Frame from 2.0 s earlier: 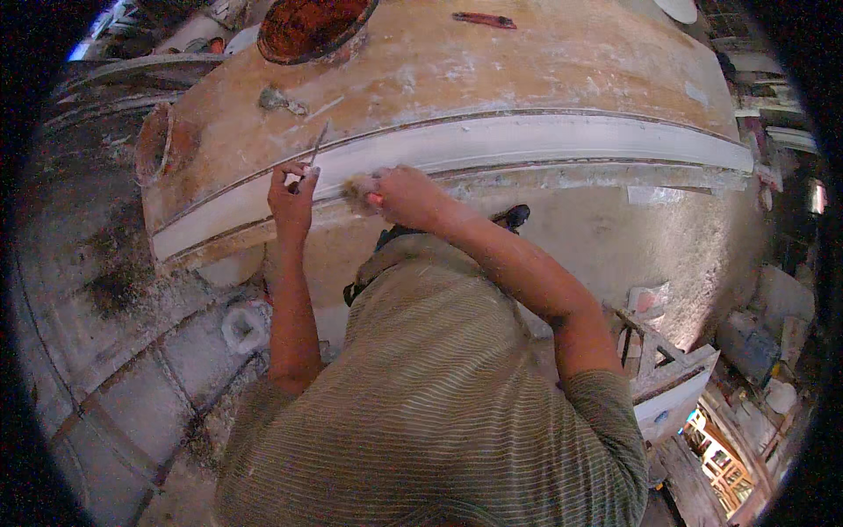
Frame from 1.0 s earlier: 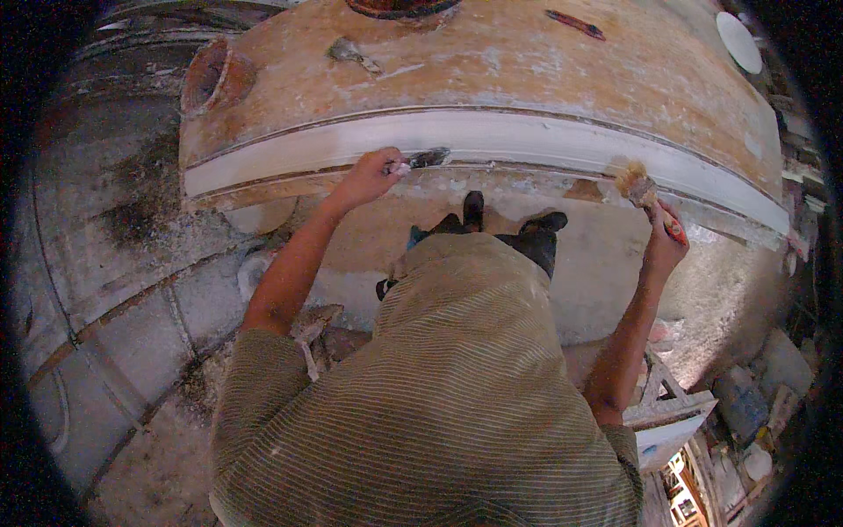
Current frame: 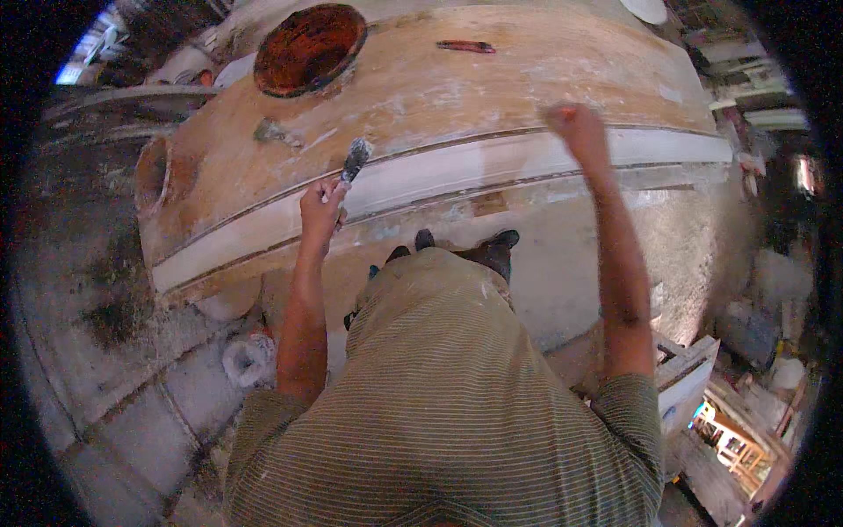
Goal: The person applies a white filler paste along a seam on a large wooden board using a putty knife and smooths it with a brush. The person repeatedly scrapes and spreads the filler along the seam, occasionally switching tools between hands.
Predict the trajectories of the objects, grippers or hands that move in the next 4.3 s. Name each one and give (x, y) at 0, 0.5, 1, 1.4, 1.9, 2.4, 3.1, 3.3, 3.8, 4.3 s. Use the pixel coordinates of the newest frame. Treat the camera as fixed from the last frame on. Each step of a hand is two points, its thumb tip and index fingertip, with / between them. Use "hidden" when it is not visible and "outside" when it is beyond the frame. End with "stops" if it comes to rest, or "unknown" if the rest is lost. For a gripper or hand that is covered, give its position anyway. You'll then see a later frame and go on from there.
metal putty knife: (352, 169) (392, 147) (513, 126) (549, 136) (606, 130) (624, 130) (609, 100) (643, 124) (670, 133) (687, 134)
paintbrush with orange-tipped handle: (558, 116) (647, 162) (660, 136) (622, 132) (688, 163) (684, 145) (721, 139) (694, 131) (744, 161) (711, 144)
left hand: (343, 185)/(330, 199) (384, 162)/(369, 172) (502, 137)/(489, 140) (540, 145)/(530, 145) (599, 130)/(590, 132) (618, 133)/(611, 132) (609, 108)/(608, 116) (641, 130)/(639, 135) (667, 140)/(667, 137) (682, 137)/(682, 134)
right hand: (558, 115)/(554, 116) (639, 168)/(635, 161) (658, 135)/(655, 132) (633, 126)/(627, 130) (698, 168)/(696, 169) (689, 142)/(685, 142) (721, 138)/(717, 136) (696, 135)/(691, 126) (745, 163)/(745, 161) (712, 151)/(711, 143)

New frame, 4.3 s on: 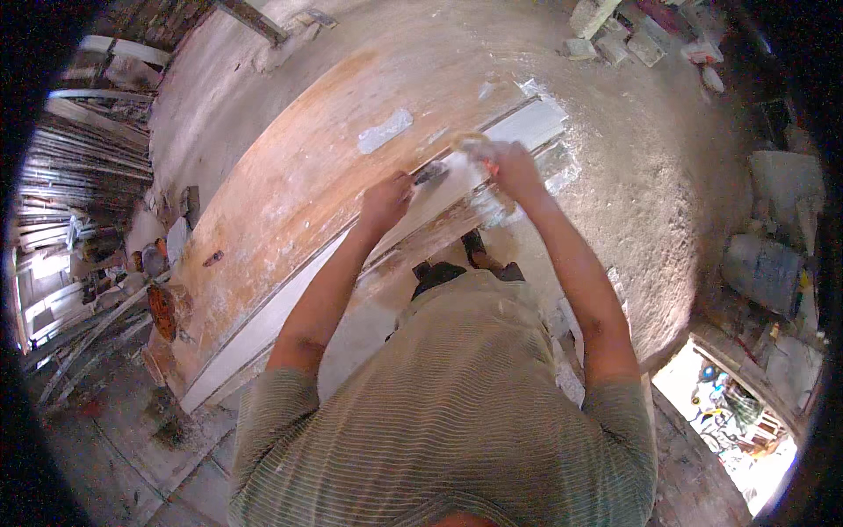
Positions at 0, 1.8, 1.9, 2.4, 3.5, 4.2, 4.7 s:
metal putty knife: (424, 175) (310, 284) (322, 263) (389, 218) (355, 345) (352, 425) (332, 434)
paintbrush with orange-tipped handle: (479, 153) (425, 233) (489, 188) (514, 173) (562, 106) (294, 308) (230, 370)
left hand: (408, 193)/(411, 185) (317, 300)/(309, 310) (324, 281)/(315, 293) (382, 238)/(365, 248) (366, 347)/(371, 359) (364, 427)/(373, 432) (341, 434)/(345, 437)
right hand: (484, 165)/(477, 152) (452, 231)/(445, 223) (507, 189)/(503, 182) (529, 174)/(526, 162) (566, 84)/(573, 79) (294, 306)/(292, 303) (229, 368)/(228, 366)

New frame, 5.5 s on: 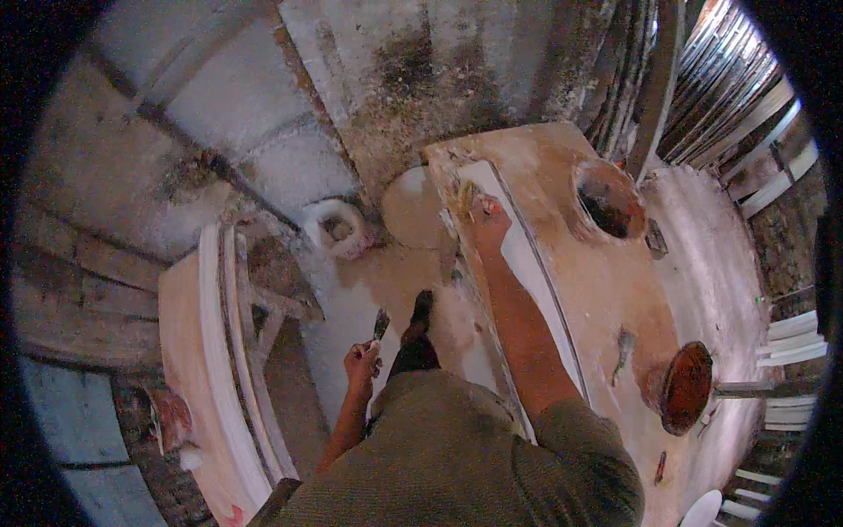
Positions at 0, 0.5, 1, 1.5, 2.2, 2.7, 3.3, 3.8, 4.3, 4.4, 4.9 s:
metal putty knife: (378, 332) (345, 201) (431, 200) (452, 201) (421, 165) (447, 166) (509, 172) (559, 290) (596, 379) (590, 361) (587, 349)
paintbrush with orange-tipped handle: (474, 200) (544, 236) (503, 180) (536, 236) (552, 276) (513, 245) (592, 358) (618, 472) outside (602, 511) outside
left hand: (376, 349)/(366, 359) (341, 211)/(333, 215) (420, 212)/(417, 206) (466, 209)/(460, 209) (426, 172)/(432, 175) (437, 157)/(436, 155) (488, 174)/(492, 164) (537, 289)/(540, 279) (578, 391)/(588, 384) (570, 376)/(582, 365) (582, 360)/(579, 348)
right hand: (477, 205)/(478, 203) (551, 238)/(554, 238) (515, 190)/(519, 192) (549, 244)/(553, 246) (567, 290)/(568, 291) (517, 252)/(516, 255) (581, 365)/(587, 357) (613, 466)/(615, 462) outside/(604, 525) (595, 518)/(596, 514) outside

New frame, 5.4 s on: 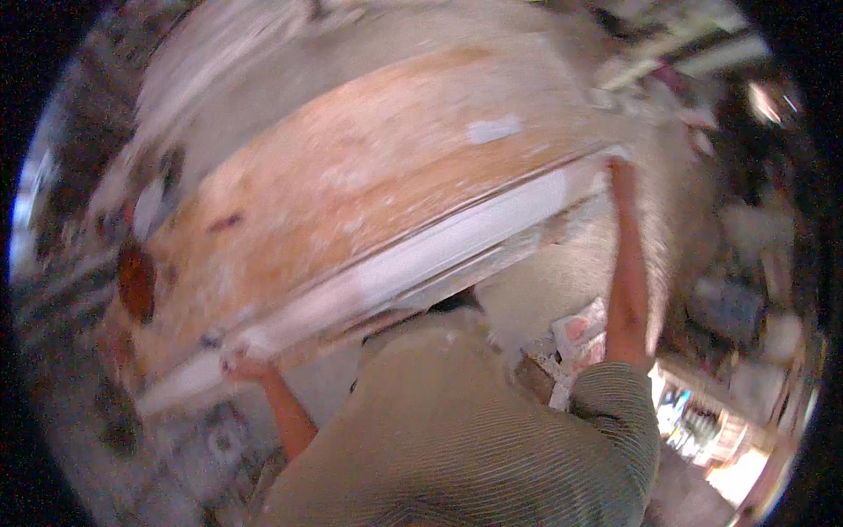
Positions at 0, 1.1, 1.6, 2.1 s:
metal putty knife: (217, 347) (342, 404) (342, 392) (361, 390)
paintbrush with orange-tipped handle: (613, 158) (606, 104) (606, 113) (371, 194)
left hand: (231, 351)/(227, 351) (359, 401)/(356, 408) (364, 398)/(360, 404) (379, 386)/(374, 395)
right hand: (596, 160)/(592, 156) (597, 112)/(603, 113) (591, 116)/(591, 115) (389, 186)/(385, 174)

